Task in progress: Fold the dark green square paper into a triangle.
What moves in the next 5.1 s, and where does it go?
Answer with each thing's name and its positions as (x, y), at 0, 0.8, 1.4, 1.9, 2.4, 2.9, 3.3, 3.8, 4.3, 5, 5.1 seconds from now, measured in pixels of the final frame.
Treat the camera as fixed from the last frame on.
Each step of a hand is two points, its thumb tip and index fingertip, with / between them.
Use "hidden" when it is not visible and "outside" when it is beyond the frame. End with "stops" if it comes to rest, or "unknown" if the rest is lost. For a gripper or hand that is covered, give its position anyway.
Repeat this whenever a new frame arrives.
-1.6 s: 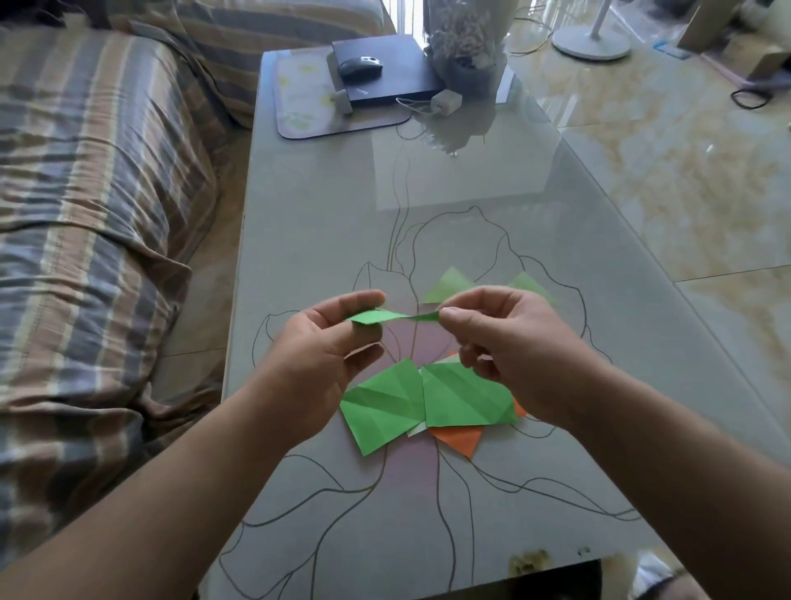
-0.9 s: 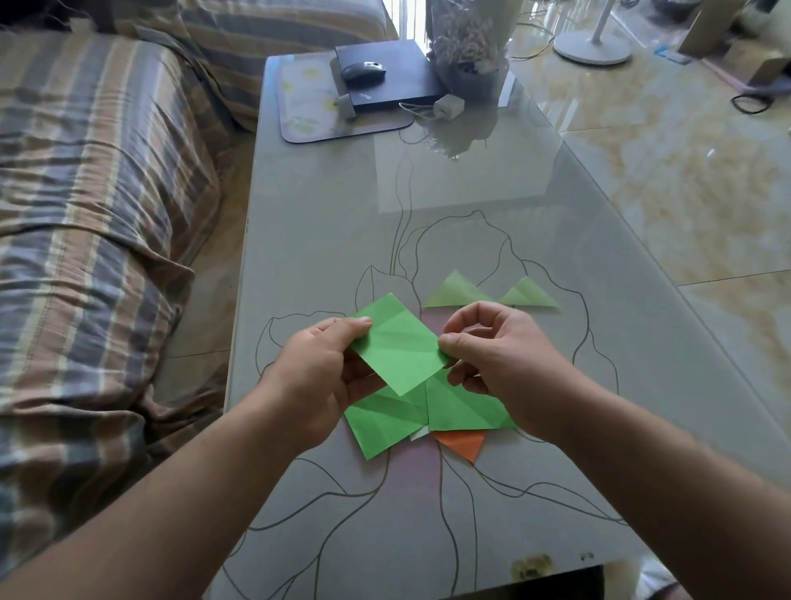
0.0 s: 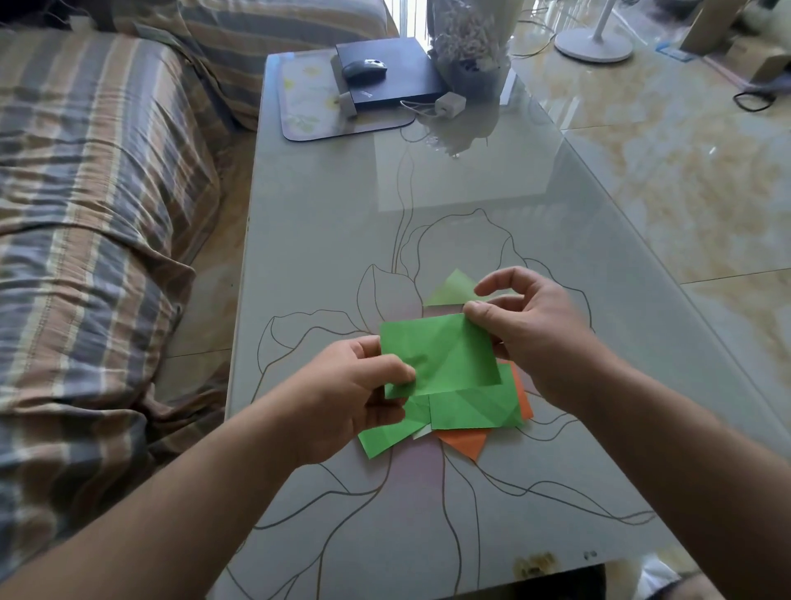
dark green square paper: (439, 355) (427, 355) (413, 331) (419, 350) (425, 342) (430, 338) (432, 332) (432, 324) (448, 299) (443, 307) (442, 309)
left hand: (413, 377)/(419, 363) (414, 370)/(410, 357) (402, 350)/(419, 352) (400, 341)/(414, 344) (420, 385)/(425, 358) (404, 370)/(411, 348) (399, 370)/(407, 325) (433, 365)/(418, 336) (424, 347)/(412, 340) (423, 340)/(418, 305) (428, 345)/(419, 310)
right hand: (466, 307)/(473, 295) (452, 319)/(459, 295) (439, 366)/(403, 322) (429, 376)/(424, 366) (423, 361)/(434, 363) (428, 363)/(437, 351) (431, 355)/(454, 354) (435, 326)/(458, 331) (443, 315)/(464, 331) (435, 319)/(464, 337) (437, 319)/(466, 338)

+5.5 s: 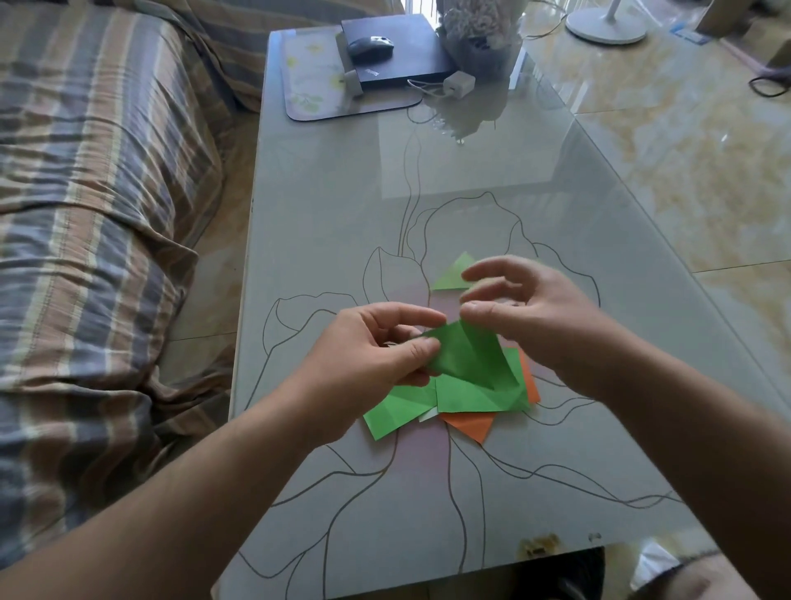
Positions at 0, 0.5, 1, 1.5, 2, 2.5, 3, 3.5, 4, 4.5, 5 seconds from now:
left hand: (432, 346)/(442, 324) (436, 349)/(418, 308) (432, 343)/(417, 308) (430, 335)/(427, 324) (425, 329)/(426, 329) (418, 323)/(426, 319) (419, 328)/(425, 317) (410, 314)/(417, 316) (421, 310)/(426, 322) (436, 328)/(441, 338) (433, 330)/(431, 337)
right hand: (458, 314)/(461, 282) (458, 336)/(455, 309) (461, 332)/(454, 308) (450, 342)/(452, 332) (454, 340)/(455, 327) (456, 335)/(456, 321) (458, 332)/(460, 314) (456, 326)/(455, 315) (453, 321)/(456, 312) (451, 314)/(454, 304) (447, 318)/(450, 308)

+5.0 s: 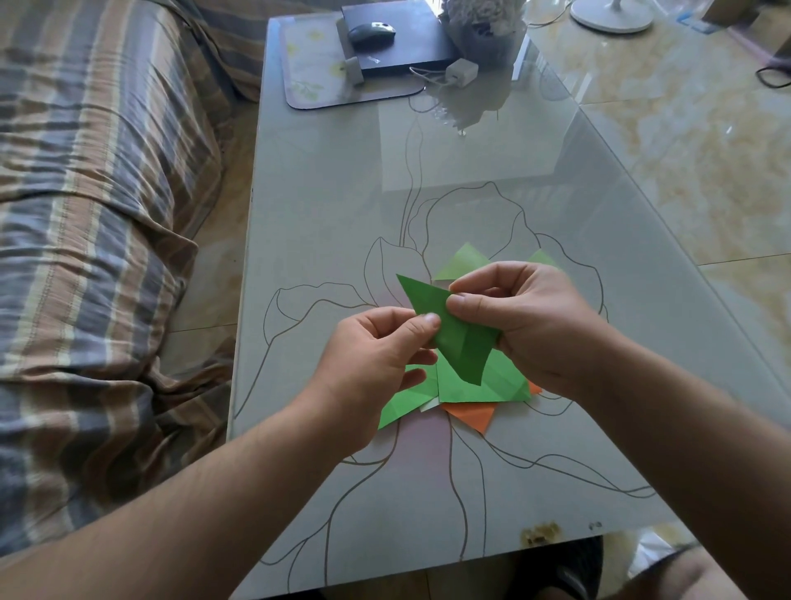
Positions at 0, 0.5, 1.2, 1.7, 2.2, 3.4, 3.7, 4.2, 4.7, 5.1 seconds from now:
dark green square paper: (459, 330) (461, 329) (461, 320) (462, 321) (451, 320) (446, 332) (443, 337) (441, 342) stops
left hand: (435, 319)/(433, 327) (444, 330)/(441, 341) (452, 343)/(450, 358) (455, 348)/(450, 358) (436, 342)/(429, 352) (415, 310)/(417, 315) (411, 304)/(413, 311) (400, 296)/(400, 298) (396, 293)/(396, 295) (395, 285)/(390, 294)
right hand: (449, 307)/(453, 297) (451, 302)/(453, 293) (456, 294)/(458, 287) (457, 296)/(459, 282) (451, 296)/(456, 304) (447, 307)/(450, 316) (445, 311)/(448, 319) (441, 319)/(446, 329) stops

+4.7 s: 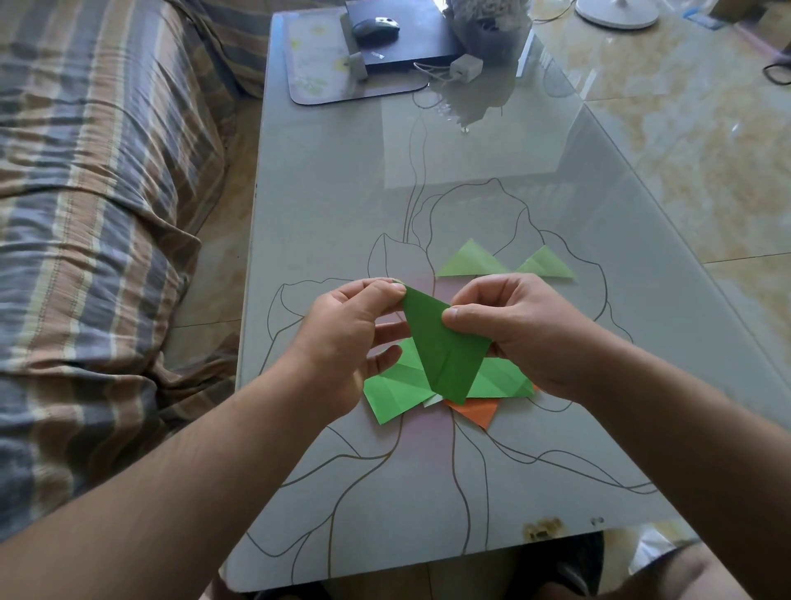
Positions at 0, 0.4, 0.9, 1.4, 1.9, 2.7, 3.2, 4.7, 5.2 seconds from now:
dark green square paper: (444, 340) (445, 341) (448, 332) (452, 331) (456, 325) (458, 310) (463, 306) (428, 289) (433, 285)
left hand: (401, 289)/(401, 291) (400, 280)/(395, 289) (413, 292)/(415, 296) (419, 301)/(420, 309) (428, 308)/(428, 313) (427, 310)/(435, 318) (435, 320)/(439, 329) (419, 311)/(422, 278) (413, 302)/(419, 287)
right hand: (444, 318)/(449, 328) (445, 319)/(451, 328) (450, 308)/(453, 318) (453, 302)/(456, 312) (456, 295)/(463, 305) (462, 285)/(469, 295) (466, 279)/(475, 287) (441, 303)/(449, 300) (442, 306)/(446, 300)

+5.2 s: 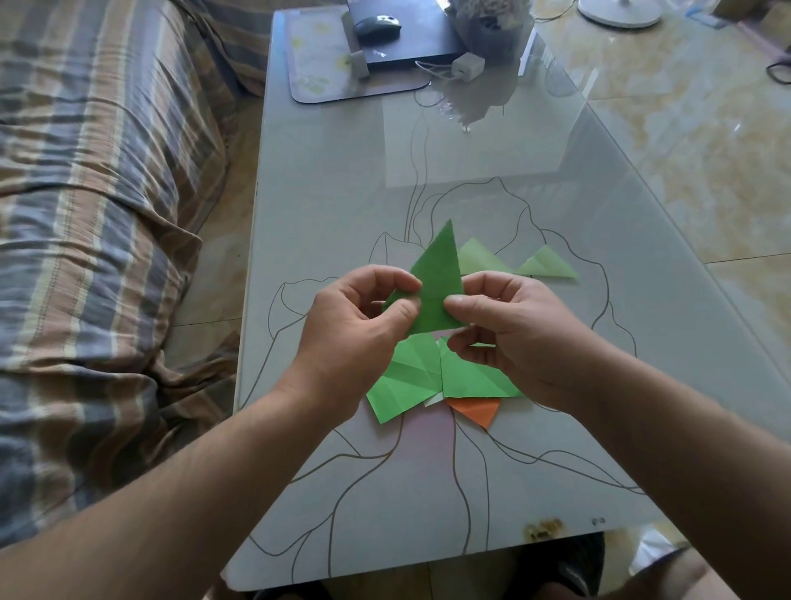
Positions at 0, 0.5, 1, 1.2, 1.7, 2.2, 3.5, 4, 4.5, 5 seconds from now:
dark green square paper: (434, 285) (433, 298) (419, 281) (426, 276) (439, 260) (443, 256) (435, 273) (436, 271) (438, 268) (430, 274)
left hand: (415, 302)/(420, 286) (410, 301)/(418, 282) (381, 283)/(371, 278) (378, 287)/(414, 294) (414, 327)/(429, 290) (426, 297)/(419, 289) (432, 317)/(432, 325) (432, 316)/(434, 323) (429, 320)/(436, 336) (421, 317)/(425, 331)
right hand: (443, 305)/(448, 299) (450, 300)/(457, 276) (450, 306)/(448, 298) (470, 304)/(448, 292) (451, 301)/(447, 278) (459, 286)/(459, 290) (461, 277)/(484, 254) (439, 307)/(439, 321) (438, 315)/(441, 322) (441, 304)/(451, 313)

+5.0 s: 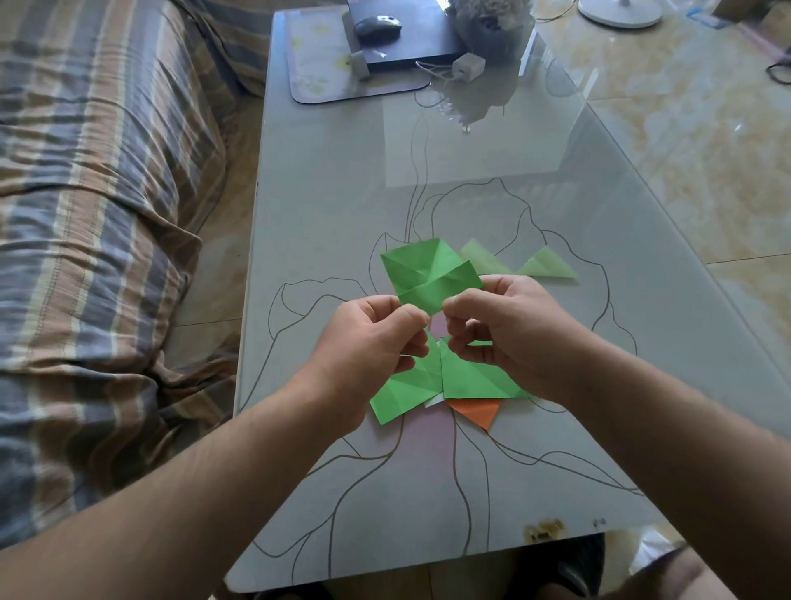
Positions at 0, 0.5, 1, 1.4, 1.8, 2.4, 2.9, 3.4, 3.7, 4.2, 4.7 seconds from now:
dark green square paper: (430, 275) (423, 270) (422, 263) (430, 265) (419, 351) (425, 350) (409, 346) (411, 341) (413, 338) (414, 337) (408, 328)
left hand: (421, 318)/(425, 332) (411, 311)/(412, 329) (400, 301)/(400, 315) (390, 289)/(395, 297) (392, 311)/(406, 309) (424, 315)/(415, 292) (410, 314)/(410, 290) (414, 316)/(412, 291) (420, 320)/(420, 299) (429, 325)/(421, 292) (420, 318)/(415, 286)
right hand: (441, 305)/(451, 314) (451, 295)/(464, 303) (452, 292)/(459, 302) (440, 303)/(457, 313) (444, 295)/(462, 261) (446, 315)/(439, 297) (437, 355)/(424, 322) (435, 327)/(435, 328) (435, 319)/(437, 322) (435, 310)/(441, 306) (447, 320)/(442, 315)

